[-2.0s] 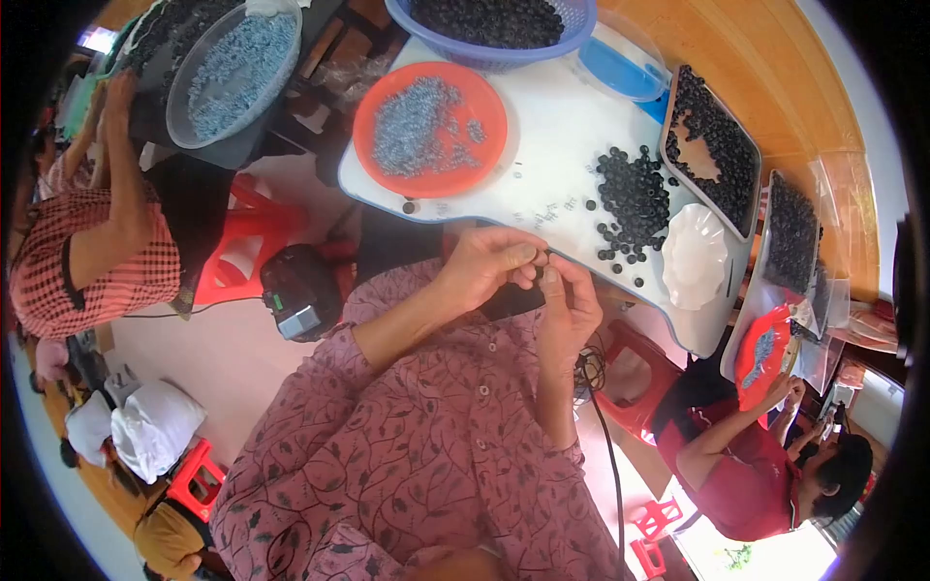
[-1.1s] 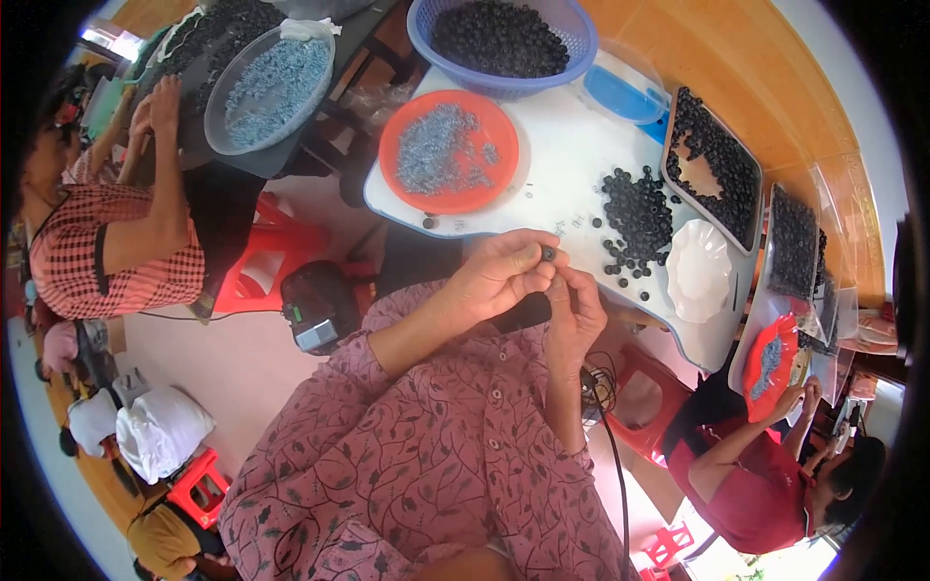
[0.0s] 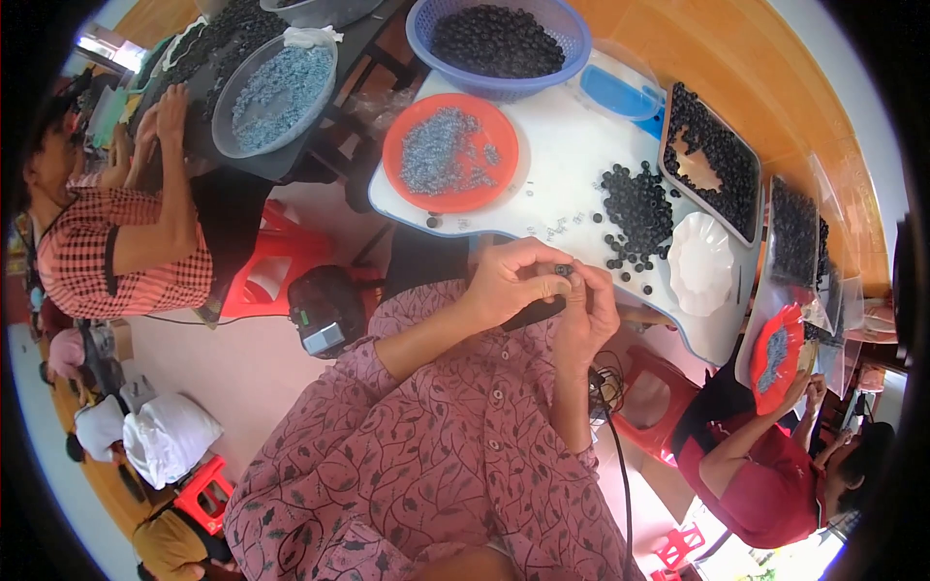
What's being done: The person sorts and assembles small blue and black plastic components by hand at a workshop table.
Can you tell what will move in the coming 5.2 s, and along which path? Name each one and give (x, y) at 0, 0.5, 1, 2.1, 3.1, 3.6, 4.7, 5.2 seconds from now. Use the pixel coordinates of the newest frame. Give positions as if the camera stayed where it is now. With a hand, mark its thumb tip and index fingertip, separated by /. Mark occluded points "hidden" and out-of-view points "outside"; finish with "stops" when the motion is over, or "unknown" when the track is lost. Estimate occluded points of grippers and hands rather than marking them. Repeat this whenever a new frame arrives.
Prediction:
black round plastic cap: (597, 218) (597, 218) (597, 218) (597, 218) (597, 218) (597, 218) (585, 240) (579, 258)
left hand: (562, 283)/(567, 266) (560, 277)/(569, 260) (554, 261)/(565, 249) (546, 210)/(544, 206) (552, 257)/(553, 253) (579, 259)/(576, 261) (582, 247)/(591, 234) (568, 255)/(582, 246)
right hand: (574, 278)/(575, 265) (577, 273)/(569, 271) (571, 263)/(565, 261) (658, 560)/(646, 539) (565, 271)/(568, 256) (586, 270)/(591, 264) stops

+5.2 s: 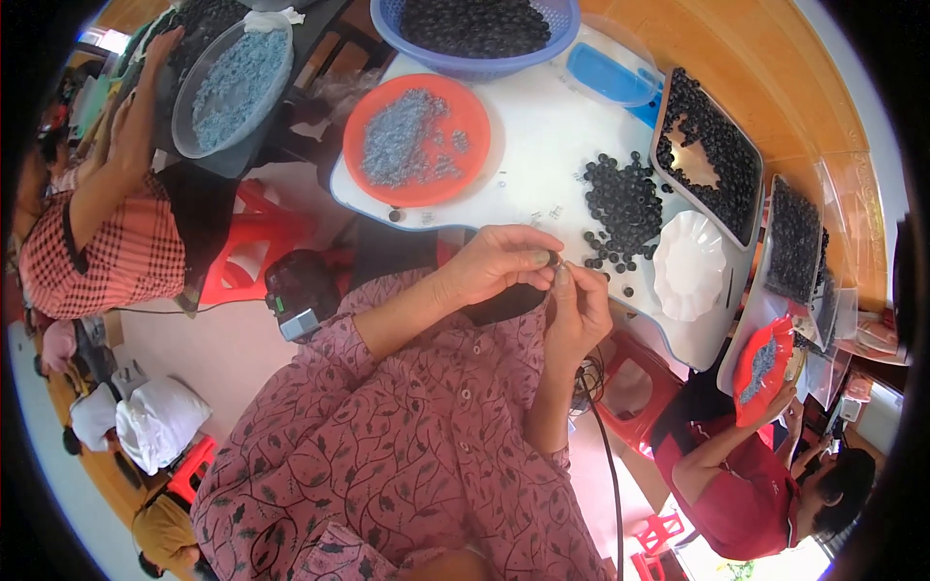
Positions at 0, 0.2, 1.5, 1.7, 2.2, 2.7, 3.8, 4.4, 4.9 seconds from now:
right hand: (562, 274)/(568, 267) (561, 275)/(565, 267) (575, 262)/(579, 261) (611, 245)/(612, 242) (603, 239)/(608, 237) (601, 243)/(604, 240) (560, 258)/(566, 247) (554, 265)/(560, 254) (548, 265)/(556, 255)

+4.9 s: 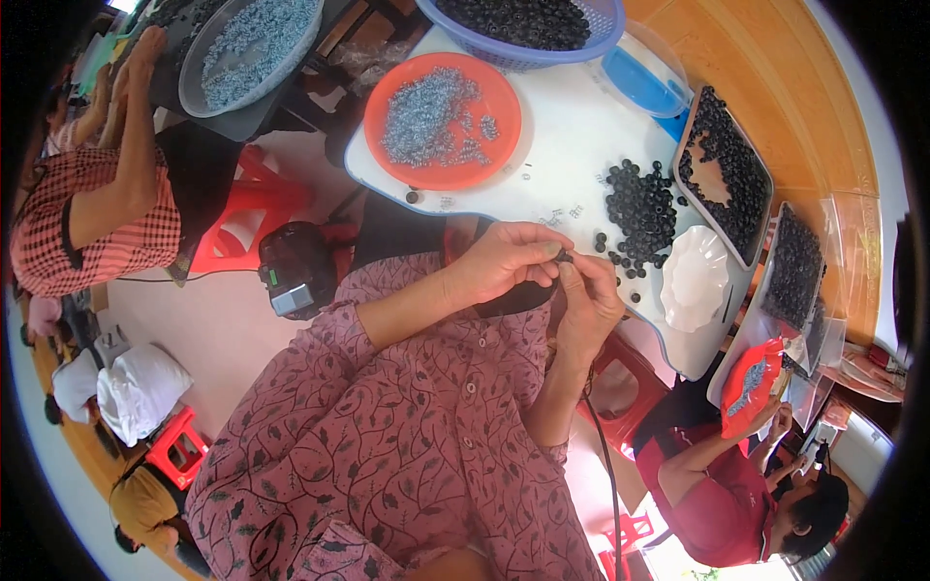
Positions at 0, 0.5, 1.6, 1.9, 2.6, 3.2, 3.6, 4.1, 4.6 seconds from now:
black round plastic cap: (567, 257) (565, 258) (564, 260) (566, 263) (562, 258) (559, 257) (555, 256) (552, 253) (548, 249)
right hand: (564, 264)/(573, 255) (565, 265)/(575, 259) (561, 266)/(567, 261) (564, 266)/(569, 258) (562, 264)/(571, 259) (557, 261)/(565, 259) stops

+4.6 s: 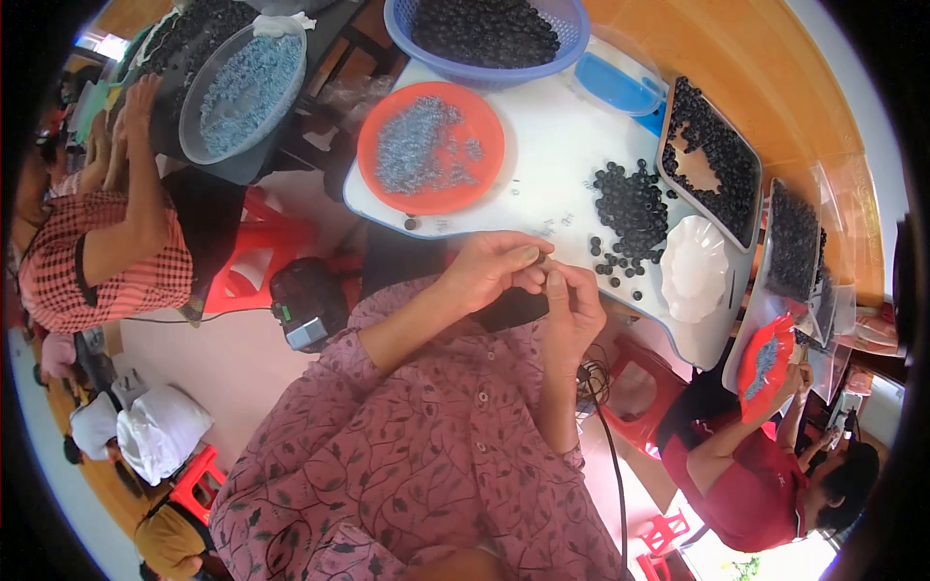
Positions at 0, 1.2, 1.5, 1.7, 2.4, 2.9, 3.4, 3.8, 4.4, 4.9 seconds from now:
left hand: (530, 251)/(548, 247) (542, 276)/(550, 257) (539, 281)/(547, 265) (538, 280)/(546, 267) (494, 70)/(485, 56) (512, 185)/(509, 173) (507, 243)/(508, 233) (524, 251)/(531, 244) (558, 263)/(565, 257) (577, 249)/(592, 241)
right hand: (553, 275)/(555, 266) (552, 276)/(554, 265) (552, 278)/(550, 271) (553, 278)/(550, 274) (545, 271)/(542, 270) (546, 262)/(551, 257) (535, 245)/(544, 243) (544, 257)/(545, 255) (570, 272)/(561, 270) (576, 277)/(573, 275)

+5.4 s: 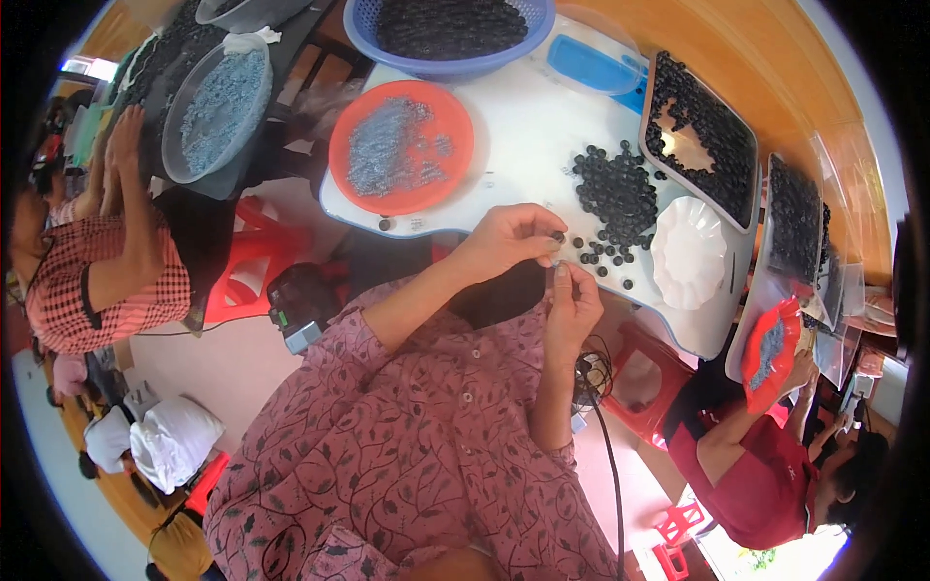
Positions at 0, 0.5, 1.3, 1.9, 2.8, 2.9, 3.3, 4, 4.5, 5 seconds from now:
black round plastic cap: (558, 237) (533, 247) (533, 259) (533, 268) (535, 272) (535, 272) (538, 269) (533, 265) stops
black round plastic cap: hidden hidden hidden hidden hidden hidden (576, 254) (545, 259) stops
left hand: (552, 242)/(563, 229) (518, 246)/(537, 234) (524, 256)/(538, 248) (525, 265)/(536, 260) (528, 265)/(540, 260) (527, 266)/(540, 260) (528, 260)/(543, 256) stops
right hand: (562, 268)/(560, 266) (557, 267)/(556, 262) (544, 272)/(546, 265) (540, 273)/(542, 271) (597, 249)/(606, 239) (597, 248)/(605, 240) (582, 256)/(579, 250) (549, 266)/(554, 250) (548, 268)/(549, 250) (546, 268)/(545, 256)

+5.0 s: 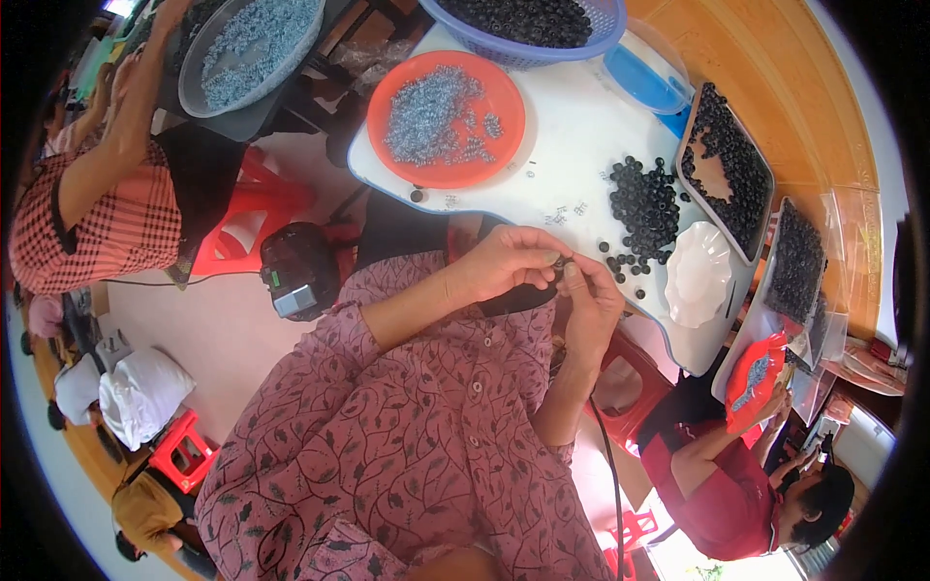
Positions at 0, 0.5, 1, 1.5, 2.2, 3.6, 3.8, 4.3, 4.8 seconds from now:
black round plastic cap: (568, 261) (576, 259) (572, 259) (571, 259) (568, 258) (554, 262) (553, 259) (548, 267) (558, 260)
left hand: (551, 252)/(567, 250) (554, 247)/(567, 242) (549, 243)/(567, 238) (550, 243)/(566, 241) (553, 248)/(567, 243) (545, 251)/(558, 245) (541, 245)/(555, 242) (542, 244)/(550, 236) (549, 267)/(559, 247)

